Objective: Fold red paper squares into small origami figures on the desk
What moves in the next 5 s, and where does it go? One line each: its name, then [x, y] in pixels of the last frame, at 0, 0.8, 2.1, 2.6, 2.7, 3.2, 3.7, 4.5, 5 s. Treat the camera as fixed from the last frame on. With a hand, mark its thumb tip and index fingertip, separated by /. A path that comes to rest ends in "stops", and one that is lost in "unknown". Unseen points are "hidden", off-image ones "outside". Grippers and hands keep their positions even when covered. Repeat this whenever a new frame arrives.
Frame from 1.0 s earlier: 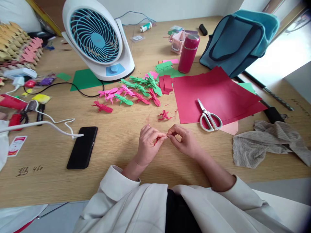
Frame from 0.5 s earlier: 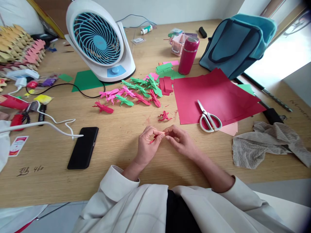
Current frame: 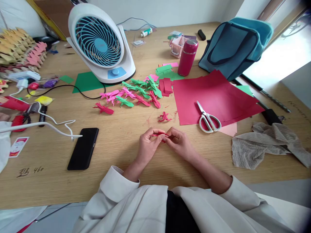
small red folded paper figure: [160, 135] [161, 134] [160, 134] [162, 134] [162, 134] [168, 140] [167, 143] [163, 139] [163, 136]
left hand: [165, 135]/[165, 134] [164, 134]/[163, 136] [165, 134]/[160, 130] [166, 134]/[159, 130] [167, 135]/[160, 130] [164, 145]/[174, 132] [166, 144]/[170, 143] [163, 138]/[162, 140] [166, 135]/[162, 127]
right hand: [163, 138]/[167, 141] [163, 138]/[167, 142] [162, 139]/[164, 140] [163, 138]/[167, 140] [164, 139]/[167, 140] [169, 143]/[165, 144] [167, 146]/[166, 148] [165, 143]/[165, 151] [165, 138]/[167, 139]

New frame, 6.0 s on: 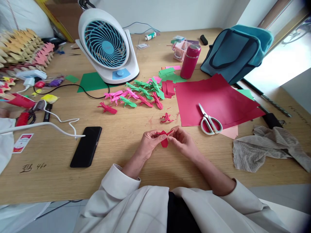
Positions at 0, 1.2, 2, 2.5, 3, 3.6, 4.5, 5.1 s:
left hand: [169, 136]/[167, 137] [171, 138]/[169, 138] [167, 137]/[167, 136] [169, 139]/[170, 137] [171, 141]/[170, 140] stops

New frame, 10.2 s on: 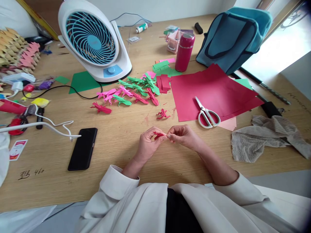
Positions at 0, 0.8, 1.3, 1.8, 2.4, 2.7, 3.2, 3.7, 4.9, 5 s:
left hand: [167, 136]/[165, 138] [166, 134]/[165, 135] [166, 135]/[165, 135] [165, 134]/[164, 136] [163, 133]/[163, 136] [164, 134]/[164, 135] [165, 135]/[164, 138] [162, 132]/[161, 132] [165, 134]/[160, 126] [165, 134]/[160, 125]
right hand: [166, 139]/[169, 139] [165, 136]/[167, 137] [165, 136]/[167, 137] [165, 136]/[168, 138] [168, 131]/[168, 133] [167, 134]/[167, 135] [167, 134]/[168, 136] [169, 128]/[171, 130] [166, 132]/[167, 131] [166, 132]/[169, 128]

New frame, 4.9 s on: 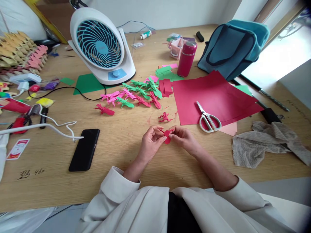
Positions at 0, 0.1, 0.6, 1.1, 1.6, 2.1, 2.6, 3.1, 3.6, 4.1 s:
left hand: [168, 137]/[163, 129] [168, 137]/[163, 128] [167, 136]/[161, 127] [166, 134]/[163, 135] [164, 132]/[163, 136] [163, 133]/[163, 134] [163, 134]/[163, 137] [160, 132]/[162, 131] [159, 130]/[165, 133] [164, 136]/[164, 135]

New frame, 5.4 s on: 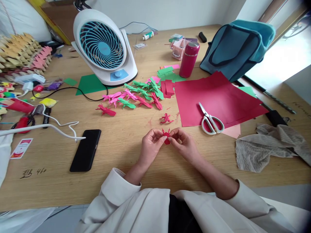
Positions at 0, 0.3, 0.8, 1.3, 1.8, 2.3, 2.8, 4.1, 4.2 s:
left hand: [167, 137]/[163, 136] [169, 138]/[166, 137] [167, 139]/[166, 136] [168, 140]/[165, 140] [165, 139]/[169, 140] [164, 138]/[166, 130] [165, 135]/[163, 136] [165, 136]/[165, 139] [166, 136]/[165, 140]
right hand: [168, 138]/[170, 137] [169, 137]/[170, 137] [170, 139]/[171, 138] [171, 140]/[170, 135] [172, 139]/[171, 141] [174, 140]/[170, 141] [170, 144]/[165, 145] [167, 138]/[170, 140] [168, 138]/[170, 140]

